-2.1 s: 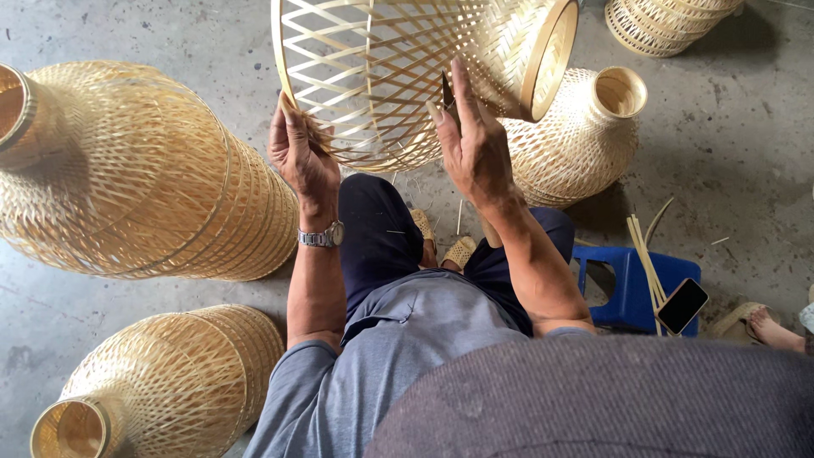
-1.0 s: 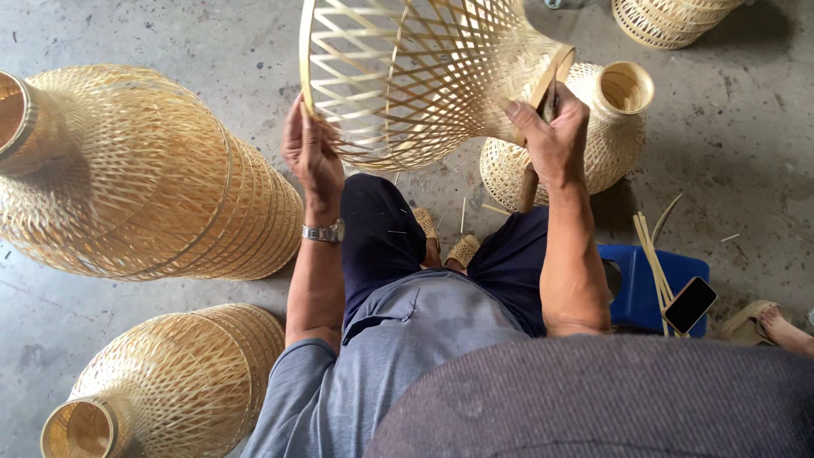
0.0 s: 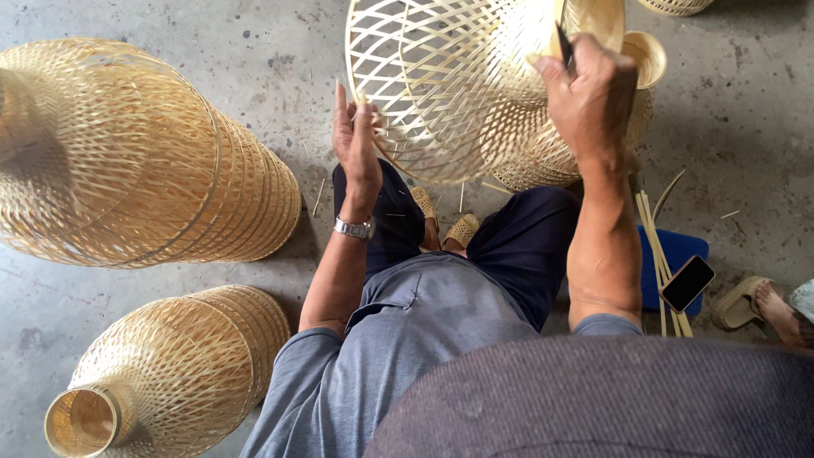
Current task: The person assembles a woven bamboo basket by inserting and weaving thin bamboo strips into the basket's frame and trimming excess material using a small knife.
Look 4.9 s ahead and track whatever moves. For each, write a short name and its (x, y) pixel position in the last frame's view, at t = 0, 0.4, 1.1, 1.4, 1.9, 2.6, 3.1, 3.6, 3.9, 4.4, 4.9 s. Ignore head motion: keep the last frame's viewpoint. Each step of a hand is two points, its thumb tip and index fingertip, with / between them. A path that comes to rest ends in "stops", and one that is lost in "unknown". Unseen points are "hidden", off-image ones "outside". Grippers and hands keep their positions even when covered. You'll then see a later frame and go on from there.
open-weave flared bamboo basket: (477, 64) (484, 78) (481, 77) (469, 69) (461, 61) (481, 89) (470, 105) (467, 103) (466, 77) (477, 62) (488, 68)
small knife with wooden handle: (589, 92) (592, 110) (579, 123) (599, 112) (568, 127) (599, 134) (592, 149) (591, 146) (599, 166) (574, 159) (584, 162)
left hand: (366, 107)/(340, 82) (409, 120)/(363, 83) (399, 121)/(341, 77) (344, 89)/(351, 90) (346, 98)/(353, 100) (364, 132)/(410, 106) (372, 147)/(423, 122) (369, 163)/(415, 123) (316, 67)/(339, 53) (353, 96)/(369, 90) (352, 61)/(355, 35)
right hand: (545, 52)/(556, 66) (537, 62)/(551, 72) (517, 80)/(535, 91) (532, 82)/(549, 100) (519, 101)/(540, 115) (566, 85)/(568, 93) (555, 100)/(560, 106) (556, 105)/(567, 122) (546, 135)/(563, 151) (555, 122)/(562, 137) (551, 132)/(565, 151)

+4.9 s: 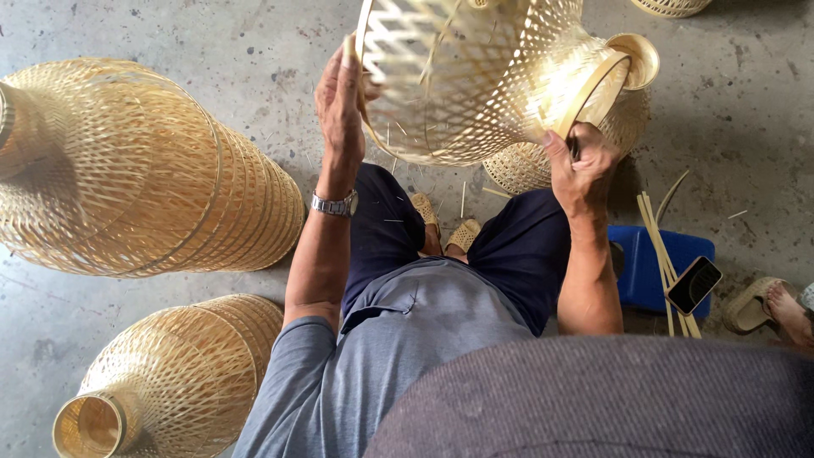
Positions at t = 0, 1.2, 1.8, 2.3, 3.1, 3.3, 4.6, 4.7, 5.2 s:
open-weave flared bamboo basket: (481, 70) (495, 82) (516, 82) (504, 85) (502, 86) (500, 87) (492, 73) stops
small knife with wooden handle: (579, 159) (636, 117) (646, 124) (611, 133) (604, 137) (602, 133) (602, 116) (604, 119) (601, 129)
left hand: (348, 67)/(352, 42) (343, 71)/(353, 57) (402, 103)/(392, 91) (463, 128)/(451, 115) (453, 130)/(442, 122) (447, 128)/(441, 128) (422, 114)/(348, 62) (425, 113)/(349, 62) (425, 121)/(348, 67)
right hand: (545, 130)/(560, 148) (592, 84)/(602, 89) (577, 65)/(591, 87) (539, 84)/(557, 101) (542, 95)/(552, 108) (546, 91)/(549, 114) (562, 65)/(570, 77) (565, 73)/(574, 80) (559, 72)/(573, 85)

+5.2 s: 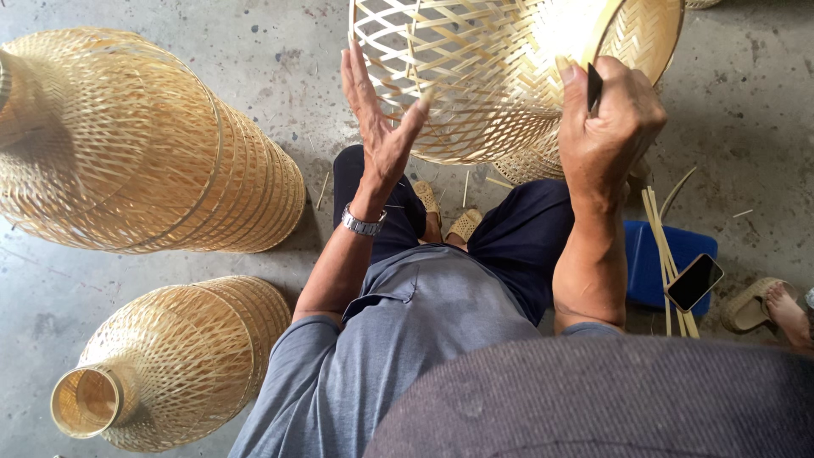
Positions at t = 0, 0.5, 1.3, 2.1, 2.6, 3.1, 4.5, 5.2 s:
open-weave flared bamboo basket: (506, 57) (498, 57) (480, 29) (582, 94) (569, 90) (570, 100) (487, 100) (386, 79)
small knife with wooden handle: (610, 121) (592, 149) (577, 138) hidden hidden hidden hidden hidden
left hand: (430, 109)/(353, 50) (367, 82)/(325, 53) (351, 71)/(354, 55) (389, 101)/(387, 54) (390, 101)/(383, 60) (378, 104)/(362, 69) (437, 126)/(453, 126) (325, 96)/(332, 76)
right hand: (570, 61)/(583, 75) (562, 88)/(581, 103) (573, 83)/(575, 118) (614, 107)/(600, 108) (608, 104)/(590, 102) (581, 120)/(562, 118) (533, 115)/(503, 115) (562, 161)/(528, 156)

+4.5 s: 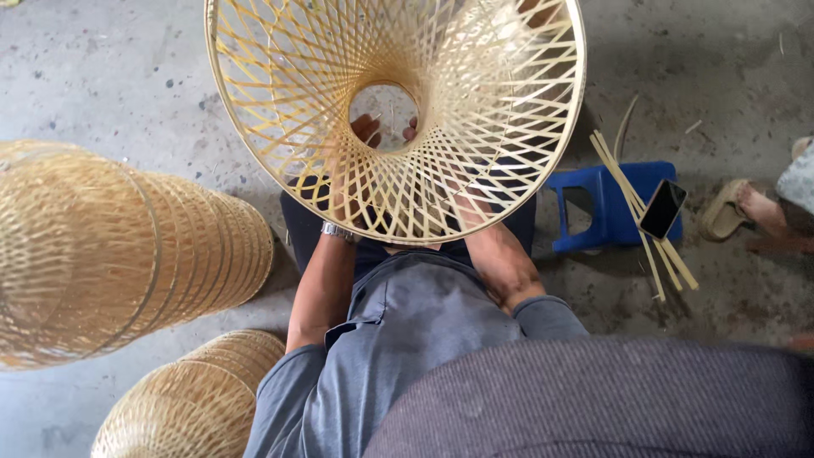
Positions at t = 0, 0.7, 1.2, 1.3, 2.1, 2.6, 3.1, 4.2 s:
open-weave flared bamboo basket: (392, 102) (280, 115) (324, 120) (328, 121) (348, 118) (351, 122) (350, 124) (281, 118)
small knife with wooden handle: hidden hidden (586, 74) (581, 68) (558, 54) (555, 55) (557, 58) (593, 73)
left hand: (353, 141)/(370, 136) (222, 151)/(224, 129) (204, 117)/(198, 95) (198, 106)/(191, 84) (200, 104)/(193, 83) (200, 108)/(196, 87) (201, 109)/(194, 87) (207, 139)/(200, 122)
right hand: (439, 104)/(413, 112) (485, 138)/(453, 142) (507, 42)/(521, 13) (492, 42)/outside (466, 39)/outside (465, 36)/outside (472, 26)/(457, 3) (511, 5)/outside

